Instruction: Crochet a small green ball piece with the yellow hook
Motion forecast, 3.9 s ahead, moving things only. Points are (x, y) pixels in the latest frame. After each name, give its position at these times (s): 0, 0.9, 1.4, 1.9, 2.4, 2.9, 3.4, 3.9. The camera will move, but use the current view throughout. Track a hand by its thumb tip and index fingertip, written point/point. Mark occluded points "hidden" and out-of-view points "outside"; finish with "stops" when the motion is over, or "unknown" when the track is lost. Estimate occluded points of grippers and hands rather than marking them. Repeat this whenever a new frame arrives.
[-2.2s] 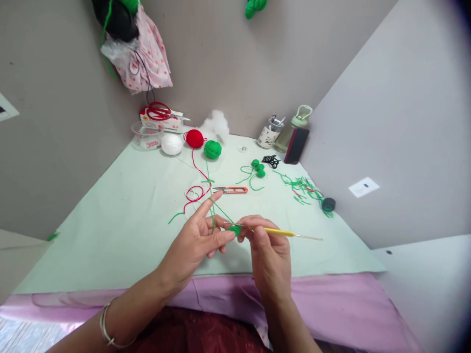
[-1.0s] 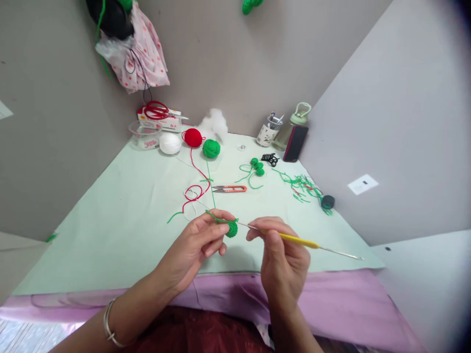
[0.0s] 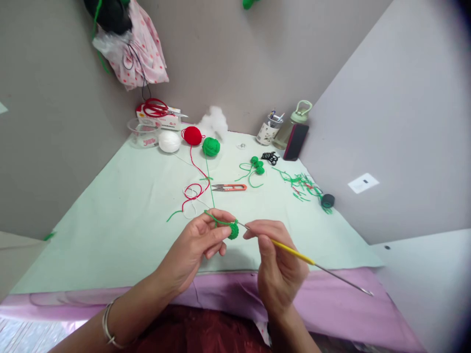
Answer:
yellow crochet hook: (293, 252) (289, 220) (307, 224) (298, 236) (288, 250) (295, 227) (301, 256) (250, 283)
small green crochet piece: (233, 230) (266, 239) (271, 237) (246, 231) (246, 239) (237, 233) (229, 229) (235, 230)
right hand: (259, 235)/(247, 230) (283, 216)/(270, 226) (292, 218)/(277, 225) (267, 223)/(256, 223) (255, 236)/(250, 235) (276, 223)/(259, 230) (263, 239)/(248, 239) (238, 241)/(229, 233)

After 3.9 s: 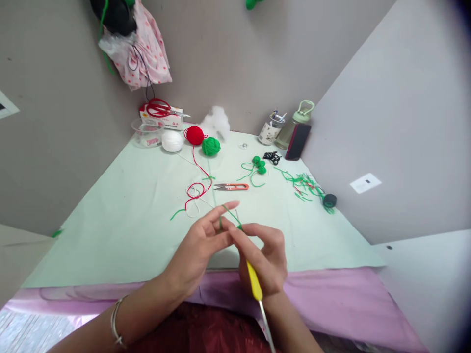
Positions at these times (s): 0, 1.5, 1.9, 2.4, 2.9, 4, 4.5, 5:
yellow crochet hook: (254, 279) (293, 234) (275, 252) (256, 255) (357, 317) (282, 232) (292, 227) (281, 251)
small green crochet piece: (238, 228) (232, 226) (233, 223) (243, 257) (267, 343) (240, 231) (236, 228) (234, 224)
left hand: (242, 226)/(238, 201) (236, 225)/(237, 203) (236, 218)/(236, 202) (236, 218)/(237, 203) (253, 322)/(257, 238) (243, 230)/(242, 210) (239, 225)/(238, 207) (239, 219)/(237, 203)
right hand: (242, 239)/(233, 230) (263, 227)/(249, 225) (247, 232)/(237, 225) (242, 227)/(233, 223) (303, 317)/(289, 322) (256, 222)/(246, 223) (267, 222)/(253, 224) (250, 233)/(241, 226)

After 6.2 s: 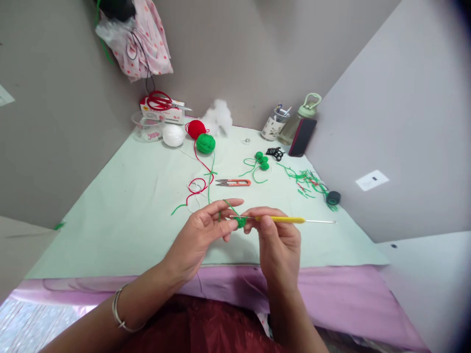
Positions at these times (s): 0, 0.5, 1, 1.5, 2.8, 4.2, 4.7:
yellow crochet hook: (284, 220) (294, 224) (248, 262) (278, 238) (274, 260) (261, 255) (286, 239)
small green crochet piece: (240, 223) (236, 223) (237, 222) (237, 222) (234, 218) hidden (231, 217)
left hand: (243, 218)/(244, 202) (239, 219)/(240, 202) (239, 219)/(236, 198) (242, 218)/(239, 199) (238, 217)/(235, 195) (242, 214)/(238, 196) (235, 210)/(236, 196)
right hand: (262, 214)/(251, 215) (267, 218)/(253, 219) (241, 232)/(230, 223) (246, 222)/(237, 217) (245, 235)/(235, 225) (244, 227)/(235, 220) (258, 221)/(249, 215)

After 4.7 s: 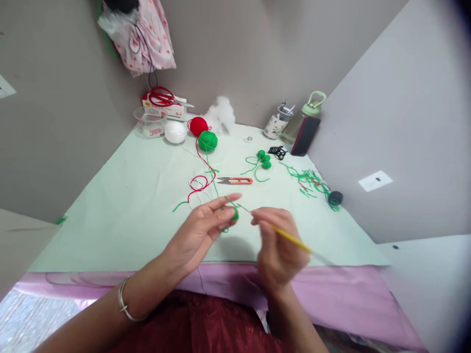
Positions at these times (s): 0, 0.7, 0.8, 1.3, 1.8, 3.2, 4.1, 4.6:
yellow crochet hook: (291, 237) (300, 229) (300, 229) (294, 241) (299, 233) (259, 254) (292, 216) (277, 260)
left hand: (239, 207)/(239, 193) (239, 209)/(236, 207) (239, 209)/(236, 208) (242, 211)/(237, 208) (248, 215)/(247, 204) (250, 222)/(240, 188) (241, 218)/(241, 201) (239, 219)/(240, 196)
right hand: (261, 219)/(253, 212) (270, 216)/(259, 215) (268, 216)/(257, 215) (262, 222)/(252, 218) (269, 216)/(257, 214) (246, 225)/(237, 216) (273, 212)/(261, 214) (246, 233)/(237, 224)

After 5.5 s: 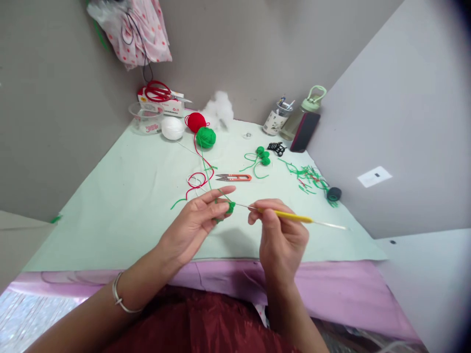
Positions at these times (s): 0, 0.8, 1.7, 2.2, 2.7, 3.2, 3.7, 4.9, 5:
yellow crochet hook: (291, 217) (275, 217) (295, 234) (295, 223) (280, 216) (288, 215) (271, 208) (183, 173) (175, 172)
small green crochet piece: (230, 208) (239, 221) (231, 217) (229, 210) (235, 217) (224, 206) (233, 214) (136, 182) (127, 182)
green yarn ball: (206, 138) (206, 138) (206, 138) (206, 138) (206, 138) (206, 138) (206, 138) (194, 191) (200, 189)
left hand: (236, 205)/(238, 191) (242, 216)/(244, 198) (235, 217)/(238, 196) (234, 206)/(236, 189) (238, 213)/(238, 192) (231, 205)/(235, 196) (238, 209)/(236, 207) (137, 160)/(133, 177) (129, 161)/(126, 177)
right hand: (260, 210)/(249, 208) (258, 212)/(250, 212) (260, 223)/(247, 220) (261, 215)/(250, 213) (253, 210)/(244, 208) (256, 208)/(245, 206) (248, 203)/(239, 205) (199, 204)/(186, 186) (202, 201)/(191, 177)

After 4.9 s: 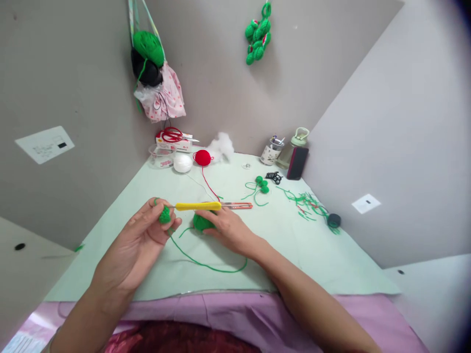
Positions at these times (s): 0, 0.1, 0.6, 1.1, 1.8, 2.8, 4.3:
yellow crochet hook: (199, 207) (192, 206) (190, 213) (200, 222) (205, 235) (259, 249) (279, 238)
small green crochet piece: (165, 215) (158, 215) (154, 219) (167, 220) (176, 226) (231, 245) (234, 247)
green yarn ball: (203, 221) (208, 218) (213, 226) (223, 215) (228, 179) (204, 171) (204, 171)
left hand: (168, 199)/(162, 211) (162, 199)/(157, 211) (155, 207)/(156, 214) (172, 208)/(168, 218) (178, 212)/(176, 220) (234, 235)/(234, 231) (235, 244)/(234, 222)
right hand: (206, 232)/(196, 215) (208, 229)/(200, 207) (222, 232)/(213, 216) (234, 219)/(229, 221) (241, 179)/(229, 174) (240, 242)/(236, 236) (261, 237)/(249, 242)

